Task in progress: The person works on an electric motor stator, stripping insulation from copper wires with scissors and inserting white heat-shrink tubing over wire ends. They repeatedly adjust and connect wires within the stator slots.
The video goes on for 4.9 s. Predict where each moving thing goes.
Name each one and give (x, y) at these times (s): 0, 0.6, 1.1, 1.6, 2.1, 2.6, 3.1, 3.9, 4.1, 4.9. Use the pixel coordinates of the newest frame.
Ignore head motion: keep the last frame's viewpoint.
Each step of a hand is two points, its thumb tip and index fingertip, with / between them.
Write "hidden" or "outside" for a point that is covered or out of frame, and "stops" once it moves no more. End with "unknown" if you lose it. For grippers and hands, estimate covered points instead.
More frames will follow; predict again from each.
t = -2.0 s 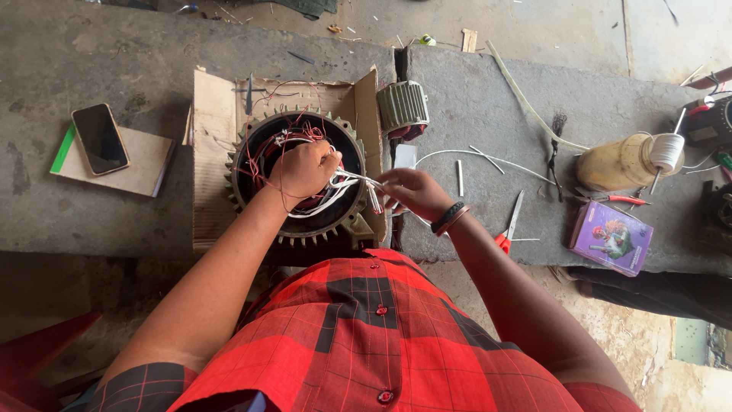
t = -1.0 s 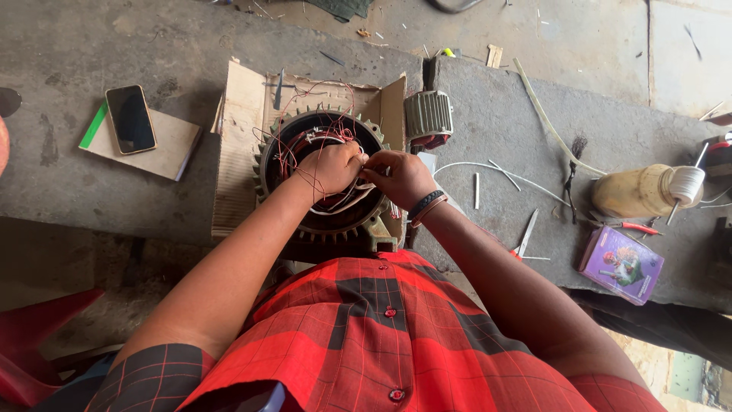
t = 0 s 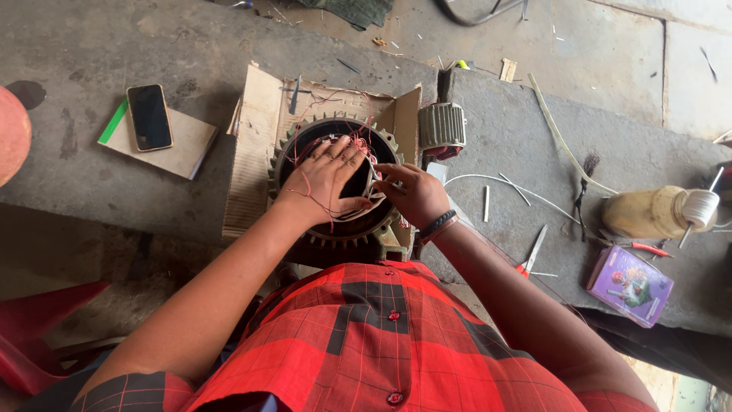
short white sleeve tube: (486, 204) (486, 204) (486, 204) (486, 204) (486, 204) (486, 204) (486, 204) (486, 204) (486, 206) (571, 287)
bunch of white-sleeved copper lead wires: (373, 175) (373, 180) (377, 189) (379, 188) (396, 191) (406, 193) (426, 202) (426, 202) (426, 202) (392, 196)
left hand: (369, 205)/(361, 147) (370, 205)/(372, 158) (371, 207)/(376, 165) (361, 208)/(375, 175) (357, 207)/(374, 178) (354, 204)/(371, 177) (354, 204)/(371, 175) (283, 222)/(287, 209) (311, 245)/(316, 233) (437, 242)/(464, 209)
right hand: (377, 185)/(376, 166) (376, 187)/(379, 169) (388, 192)/(389, 189) (384, 194)/(382, 188) (423, 209)/(404, 188) (431, 206)/(425, 201) (474, 212)/(483, 185) (495, 223)/(494, 217) (462, 227)/(465, 215) (546, 294)/(561, 271)

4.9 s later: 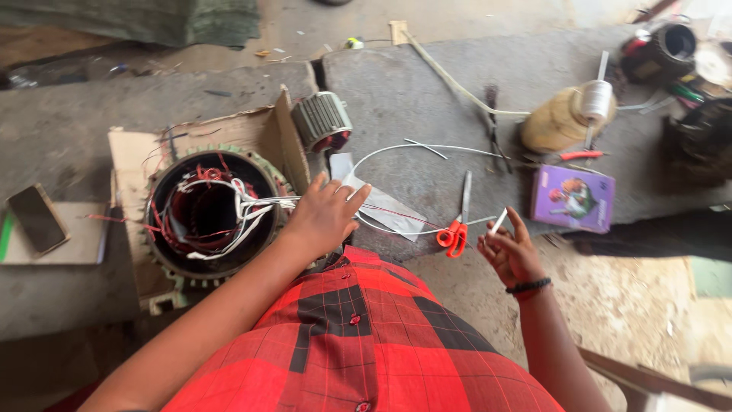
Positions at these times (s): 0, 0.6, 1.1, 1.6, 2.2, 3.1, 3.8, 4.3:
short white sleeve tube: (499, 221) (413, 278) (394, 207) (493, 229) (495, 240) (540, 279) (532, 289) (518, 281)
bunch of white-sleeved copper lead wires: (286, 200) (337, 201) (345, 202) (359, 203) (343, 199) (362, 203) (363, 206) (363, 211)
left hand: (356, 227)/(368, 185) (343, 203)/(325, 203) (339, 204)/(334, 203) (337, 204)/(334, 202) (434, 213)/(440, 206) (468, 232)/(471, 225) (466, 235)/(472, 231) (467, 245)/(474, 242)
right hand: (493, 235)/(504, 205) (396, 278)/(392, 276) (378, 195)/(369, 195) (473, 209)/(457, 207) (473, 213)/(456, 208) (536, 288)/(517, 272) (517, 295)/(518, 278) (505, 285)/(507, 268)

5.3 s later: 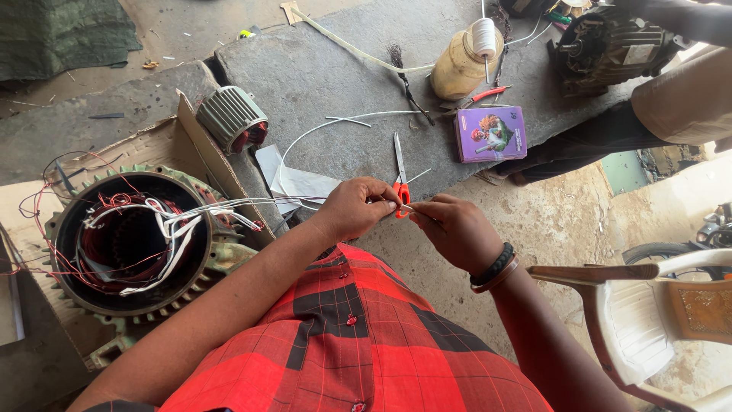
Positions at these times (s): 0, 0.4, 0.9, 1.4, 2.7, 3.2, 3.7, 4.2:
short white sleeve tube: (407, 207) (413, 212) (402, 212) (380, 197) (387, 210) (356, 207) (292, 199) (297, 199)
bunch of white-sleeved copper lead wires: (282, 200) (284, 201) (280, 207) (273, 199) (268, 200) (263, 202) (304, 201) (296, 199)
left hand: (392, 207)/(397, 205) (392, 210)/(398, 211) (388, 211)/(394, 210) (372, 201)/(370, 201) (377, 201)/(371, 205) (359, 170)/(355, 171) (286, 205)/(290, 194) (281, 202)/(284, 198)
right hand: (415, 218)/(412, 211) (419, 224)/(419, 219) (409, 221)/(408, 217) (389, 218)/(388, 205) (404, 216)/(396, 220) (369, 213)/(371, 216) (350, 212)/(353, 211) (315, 204)/(320, 200)

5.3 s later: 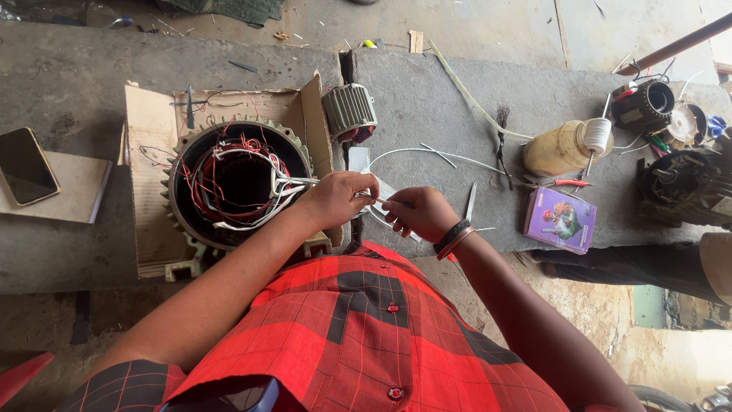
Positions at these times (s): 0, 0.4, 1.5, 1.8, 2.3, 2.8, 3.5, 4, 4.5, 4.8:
short white sleeve tube: (379, 201) (373, 198) (359, 193) (359, 190) (360, 186) (361, 183) (348, 188) (348, 182) (348, 179) (325, 179)
bunch of white-sleeved copper lead wires: (379, 203) (373, 199) (359, 193) (360, 191) (361, 187) (361, 184) (358, 191) (357, 185) (349, 180) (338, 181)
left hand: (374, 202)/(374, 194) (367, 198)/(368, 190) (350, 190)/(348, 189) (352, 188)/(352, 188) (356, 181)/(355, 187) (357, 179)/(357, 184) (337, 188)/(337, 189) (337, 182)/(340, 184) (338, 179)/(340, 178) (307, 187)/(309, 183)
right hand: (387, 205)/(385, 210) (381, 200)/(378, 208) (371, 198)/(371, 205) (368, 195)/(367, 195) (367, 193)/(370, 194) (368, 187)/(365, 191) (378, 202)/(375, 207) (375, 198)/(373, 189) (356, 189)/(356, 183) (360, 192)/(359, 185)

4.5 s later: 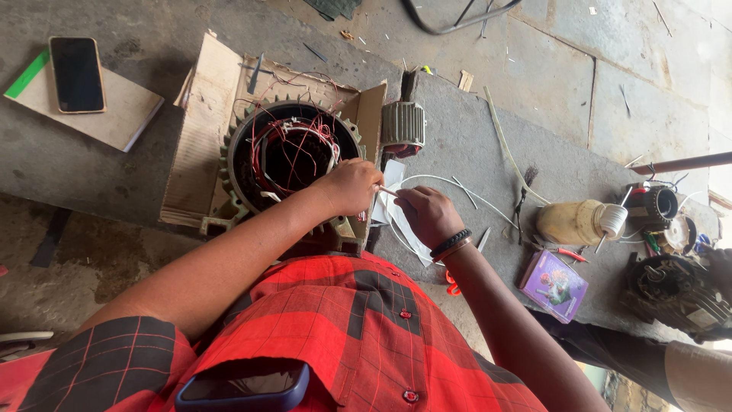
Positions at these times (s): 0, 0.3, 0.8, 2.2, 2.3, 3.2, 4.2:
short white sleeve tube: (387, 190) (371, 184) (371, 184) (352, 180) (351, 180) (351, 182) hidden
bunch of white-sleeved copper lead wires: (390, 191) (382, 190) (379, 188) (362, 186) (362, 186) (354, 183) (388, 204)
left hand: (378, 187)/(379, 187) (352, 187)/(355, 183) (350, 179)/(350, 183) (339, 177)/(338, 150) (340, 177)/(339, 151) (342, 176)/(337, 175) (377, 199)/(380, 189)
right hand: (397, 203)/(398, 197) (400, 206)/(401, 199) (394, 201)/(392, 192) (375, 197)/(374, 197) (376, 196)/(374, 196) (363, 190)/(364, 191) (399, 208)/(393, 212)

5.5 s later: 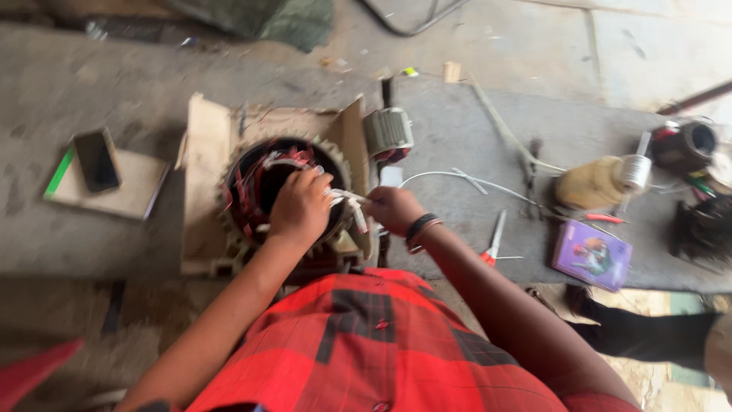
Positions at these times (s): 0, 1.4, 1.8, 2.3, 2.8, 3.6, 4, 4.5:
bunch of white-sleeved copper lead wires: (352, 197) hidden (334, 183) (316, 185) (317, 183) (320, 185) (321, 187) (315, 187)
left hand: (327, 194)/(329, 178) (379, 162)/(389, 152) (308, 175)/(310, 168) (306, 177)/(311, 168) (308, 179)/(309, 174) (304, 185)/(310, 176) (303, 179)/(308, 178) (299, 180)/(307, 177)

